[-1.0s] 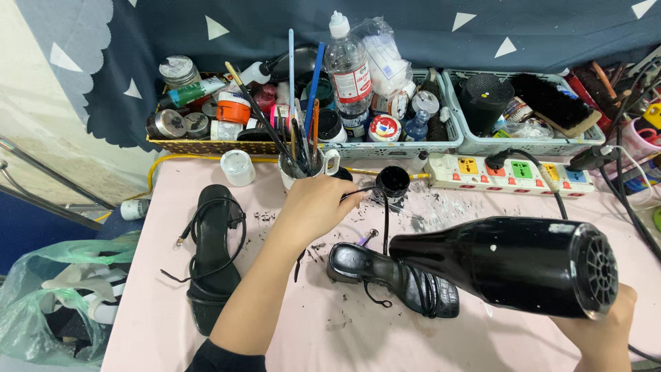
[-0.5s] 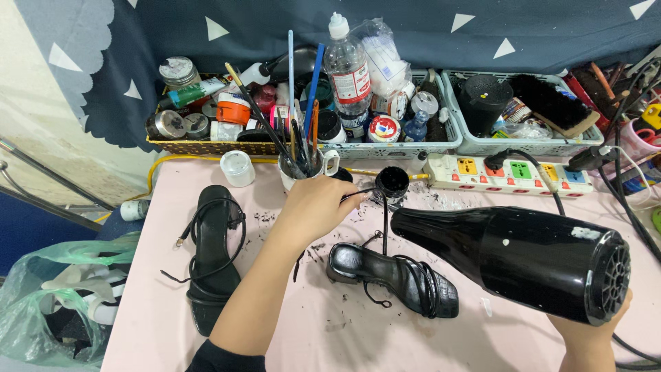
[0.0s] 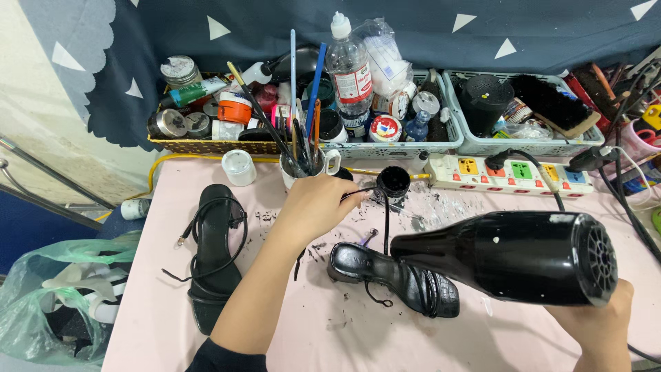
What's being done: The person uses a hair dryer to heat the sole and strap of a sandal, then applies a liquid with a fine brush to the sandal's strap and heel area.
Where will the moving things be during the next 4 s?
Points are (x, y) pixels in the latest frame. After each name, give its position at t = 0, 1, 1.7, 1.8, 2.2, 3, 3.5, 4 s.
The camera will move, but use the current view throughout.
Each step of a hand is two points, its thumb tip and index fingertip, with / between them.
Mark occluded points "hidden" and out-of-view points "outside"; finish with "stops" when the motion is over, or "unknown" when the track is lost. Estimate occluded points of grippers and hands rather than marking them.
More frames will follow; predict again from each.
black hair dryer: (516, 257) (509, 235) (520, 252) (514, 252) (514, 244) (497, 233) (516, 234) (495, 222)
left hand: (366, 197)/(350, 202) (360, 197)/(351, 201) (360, 196)/(348, 202) (359, 196)/(349, 200) (358, 197)/(349, 201) (360, 198)/(349, 204) (344, 226)/(333, 228) (329, 257)/(322, 230)
right hand: (535, 281)/(551, 271) (528, 268)/(549, 257) (539, 280)/(560, 266) (535, 282)/(553, 270) (528, 272)/(547, 259) (521, 271)/(535, 256) (526, 268)/(549, 264) (499, 266)/(501, 272)

